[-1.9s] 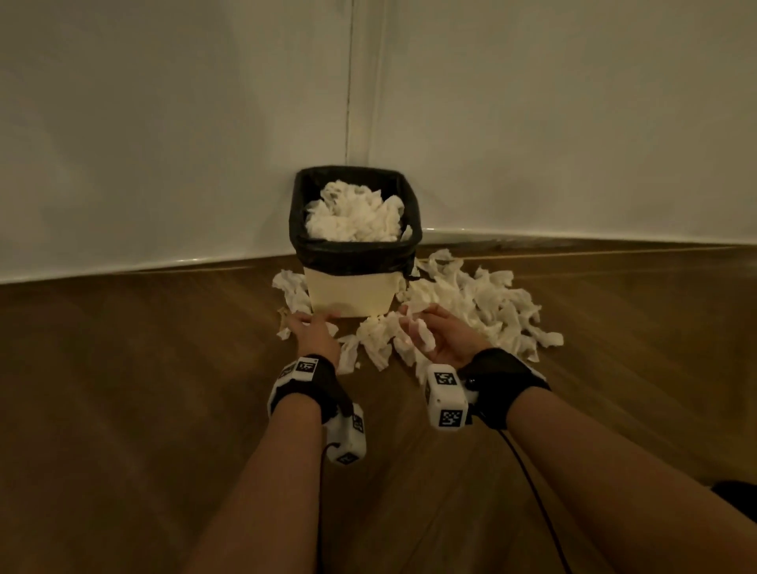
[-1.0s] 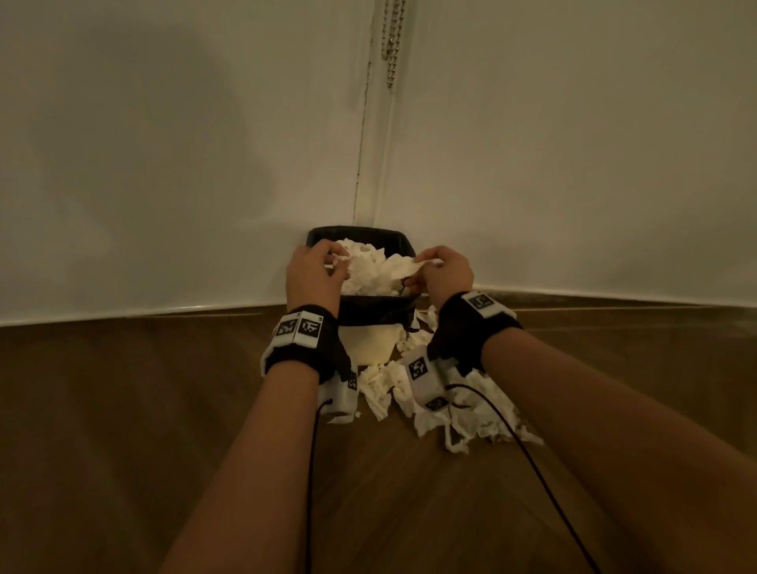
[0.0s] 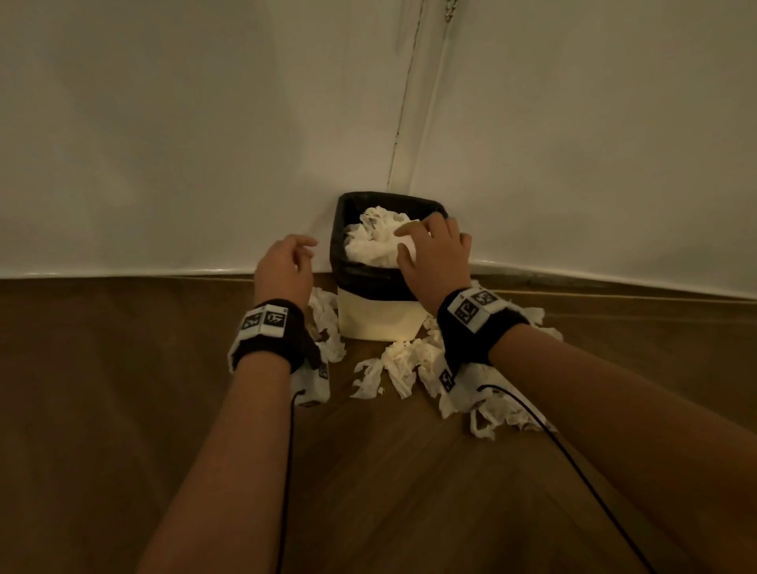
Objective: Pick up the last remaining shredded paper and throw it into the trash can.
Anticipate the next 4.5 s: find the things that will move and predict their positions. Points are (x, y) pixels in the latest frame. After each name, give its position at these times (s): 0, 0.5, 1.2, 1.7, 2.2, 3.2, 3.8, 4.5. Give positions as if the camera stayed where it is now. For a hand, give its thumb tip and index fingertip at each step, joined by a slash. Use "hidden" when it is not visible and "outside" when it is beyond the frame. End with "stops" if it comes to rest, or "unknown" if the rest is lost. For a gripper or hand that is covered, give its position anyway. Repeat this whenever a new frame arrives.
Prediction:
crumpled white tissue piece: (402, 247) (430, 261) (430, 261) (430, 261) (430, 261) (427, 259) hidden hidden
long white tissue strip: (328, 325) (328, 325) (320, 323) (339, 343) (383, 378) (391, 382) stops
brown paper scrap: hidden hidden hidden (293, 328) (300, 319) (384, 236) hidden hidden
left hand: (301, 247)/(317, 242) (309, 329)/(314, 326) (306, 358)/(307, 354) (294, 334)/(294, 323) (304, 317)/(309, 306) (391, 241)/(396, 234) (388, 258)/(384, 247) (383, 250)/(391, 253)
right hand: (401, 246)/(400, 235) (352, 343)/(345, 341) (334, 381)/(320, 361) (359, 352)/(356, 334) (430, 360)/(431, 353) (445, 269)/(449, 251) (411, 252)/(417, 245) (404, 268)/(403, 271)

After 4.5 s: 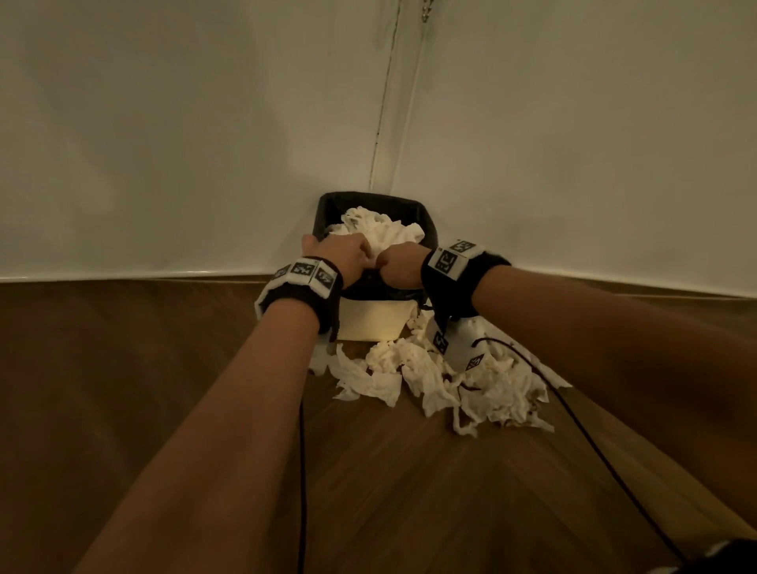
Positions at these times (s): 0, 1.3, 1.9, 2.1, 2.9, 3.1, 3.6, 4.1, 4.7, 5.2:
long white tissue strip: (368, 379) (368, 379) (302, 348) (292, 347) (348, 341) (382, 324) (512, 214) (499, 176) (404, 197) (394, 217)
small white paper shred: (300, 298) (300, 298) (311, 299) hidden hidden hidden (375, 205) (439, 160) (358, 204) hidden
left hand: (362, 250)/(371, 253) (311, 324)/(310, 289) (316, 327)/(320, 294) (308, 320)/(319, 296) (282, 297)/(279, 288) (272, 289)/(281, 267) (342, 196)/(360, 203) (416, 171)/(417, 165) (357, 212)/(351, 215) (367, 238)/(358, 235)
right hand: (384, 268)/(384, 271) (340, 383)/(330, 350) (316, 358)/(313, 357) (300, 356)/(292, 352) (353, 323)/(332, 313) (383, 315)/(365, 305) (507, 179)/(501, 191) (491, 189)/(468, 192) (388, 239)/(392, 241) (369, 262)/(365, 263)

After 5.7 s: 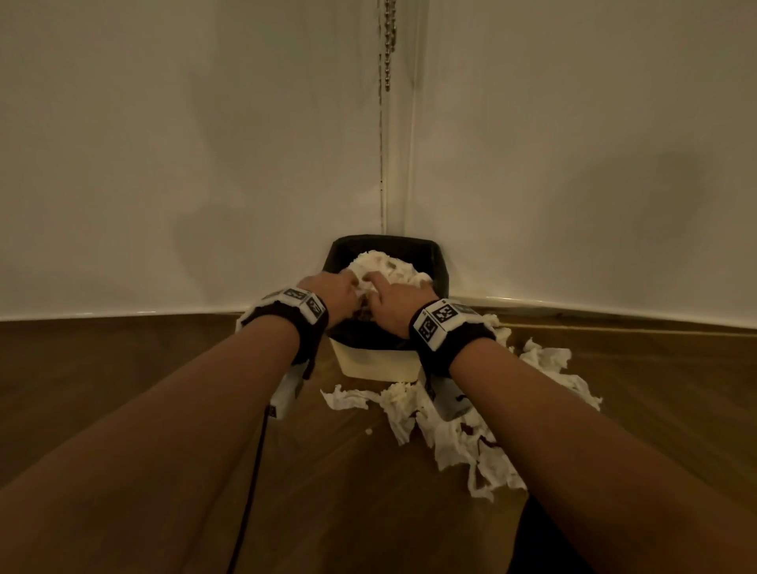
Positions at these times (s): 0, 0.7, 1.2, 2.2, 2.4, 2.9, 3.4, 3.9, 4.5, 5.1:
small white tissue wad: hidden hidden hidden hidden (327, 390) (308, 356) (317, 260) (363, 271) hidden hidden
large white tissue piece: hidden hidden hidden (398, 415) (405, 406) (378, 390) (403, 294) (402, 294) (395, 281) (386, 286)
left hand: (357, 286)/(356, 280) (309, 369)/(302, 372) (356, 411)/(361, 382) (314, 404)/(312, 390) (319, 394)/(317, 392) (305, 355)/(306, 347) (321, 267)/(326, 260) (364, 272)/(366, 263) (387, 307)/(386, 297) (389, 302)/(381, 299)
right hand: (369, 289)/(367, 275) (366, 398)/(372, 396) (369, 429)/(367, 405) (371, 459)/(362, 443) (378, 435)/(376, 433) (394, 367)/(383, 357) (438, 270)/(430, 257) (429, 280)/(426, 277) (391, 314)/(391, 323) (395, 314)/(400, 304)

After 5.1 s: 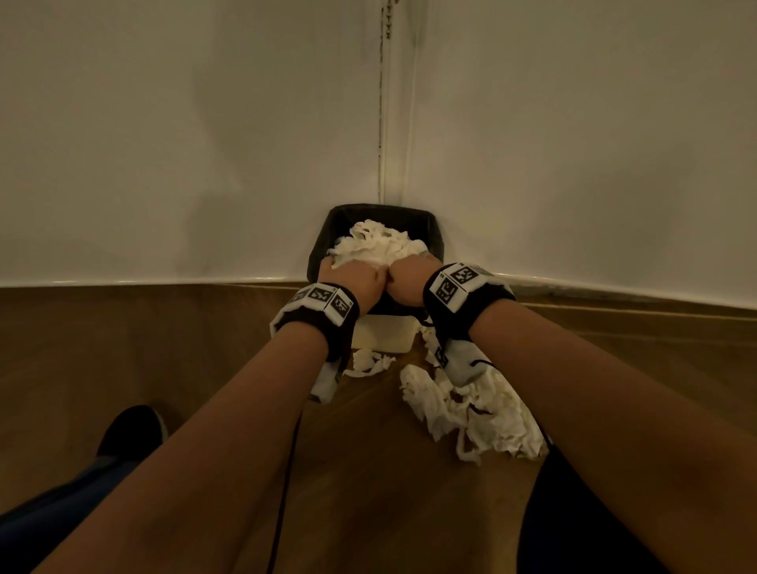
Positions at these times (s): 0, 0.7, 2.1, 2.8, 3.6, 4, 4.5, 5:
large white tissue piece: (381, 251) (390, 265) (390, 265) (390, 265) hidden hidden hidden hidden
twisted white paper scrap: (369, 363) (369, 363) (377, 380) (337, 322) (375, 263) hidden hidden hidden
wide white tissue piece: hidden hidden (415, 369) (399, 327) (408, 255) (388, 249) (386, 257) (385, 255)
left hand: (383, 267)/(375, 266) (373, 304)/(362, 325) (356, 379)/(355, 375) (340, 328)/(331, 311) (368, 257)/(375, 247) (378, 272)/(370, 269) (384, 278)/(373, 277) (379, 283)/(373, 270)
right hand: (389, 278)/(394, 271) (418, 248)/(431, 269) (420, 364)/(420, 363) (422, 315)/(415, 307) (425, 228)/(421, 229) (384, 302)/(382, 285) (398, 300)/(401, 299) (388, 306)/(390, 297)

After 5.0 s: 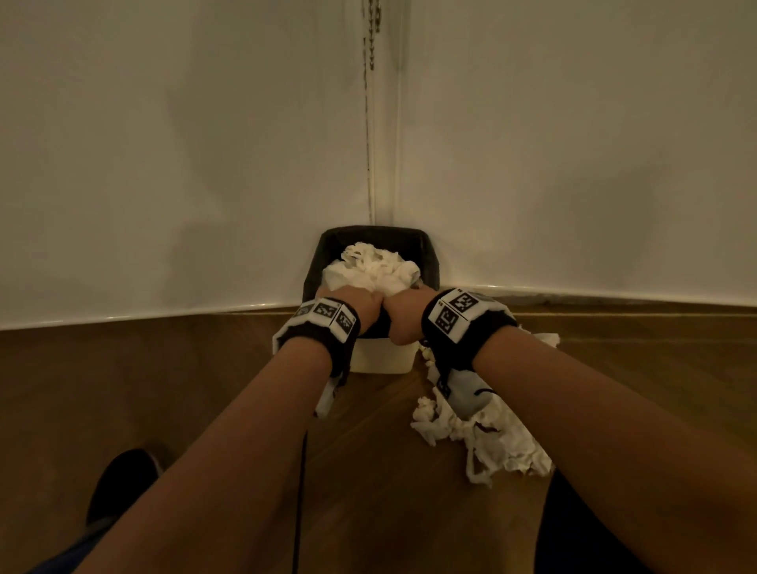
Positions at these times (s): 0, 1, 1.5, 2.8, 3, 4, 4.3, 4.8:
white tissue clump: hidden hidden hidden (530, 428) (518, 425) (450, 321) (407, 287) (353, 258)
white tissue clump: hidden hidden hidden hidden hidden (566, 349) (545, 294) (444, 254)
left hand: (376, 306)/(369, 292) (540, 341)/(535, 321) (532, 424)/(527, 408) (523, 421)/(539, 430) (501, 413)/(531, 415) (447, 320)/(444, 298) (396, 296)/(403, 265) (355, 265)/(360, 259)
right hand: (387, 330)/(389, 320) (663, 386)/(640, 377) (674, 454)/(654, 443) (565, 482)/(557, 456) (562, 490)/(558, 485) (582, 359)/(579, 343) (564, 300)/(583, 292) (460, 265)/(468, 258)

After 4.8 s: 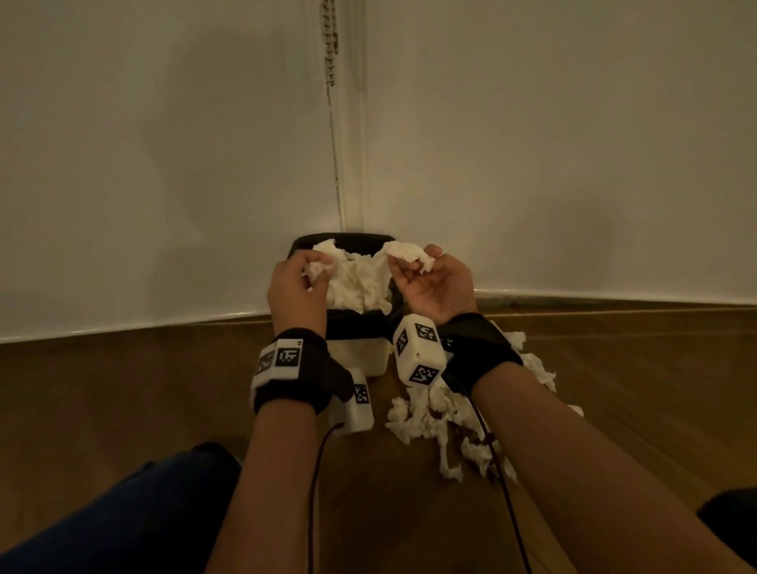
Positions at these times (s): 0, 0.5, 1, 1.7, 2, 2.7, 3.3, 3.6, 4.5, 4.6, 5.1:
white tissue clump: (322, 260) (342, 292) (348, 293) hidden hidden hidden hidden hidden hidden hidden hidden
white tissue clump: (407, 253) (363, 284) (369, 292) hidden hidden hidden hidden hidden hidden hidden hidden
crumpled white paper shred: (405, 420) (405, 420) (405, 420) hidden hidden (407, 429) (390, 425) (390, 410) (458, 288) (461, 265) (457, 220)
twisted white paper strip: (447, 456) (447, 456) (447, 456) (447, 456) (447, 456) (443, 425) (442, 430) (481, 426) (591, 258) (609, 242) (607, 247)
left hand: (324, 267)/(328, 260) (335, 290)/(344, 282) (342, 300)/(346, 291) (413, 369)/(414, 366) (416, 421)/(418, 412) (391, 434)/(394, 423) (368, 429)/(370, 424) (377, 399)/(375, 411) (443, 283)/(462, 273) (439, 259)/(459, 257) (443, 246)/(424, 243)
right hand: (422, 264)/(429, 256) (358, 297)/(364, 295) (371, 301)/(366, 306) (461, 350)/(447, 348) (451, 405)/(441, 405) (444, 467)/(422, 424) (447, 431)/(440, 419) (479, 389)/(463, 393) (577, 233)/(570, 212) (604, 210)/(577, 192) (560, 252)/(558, 212)

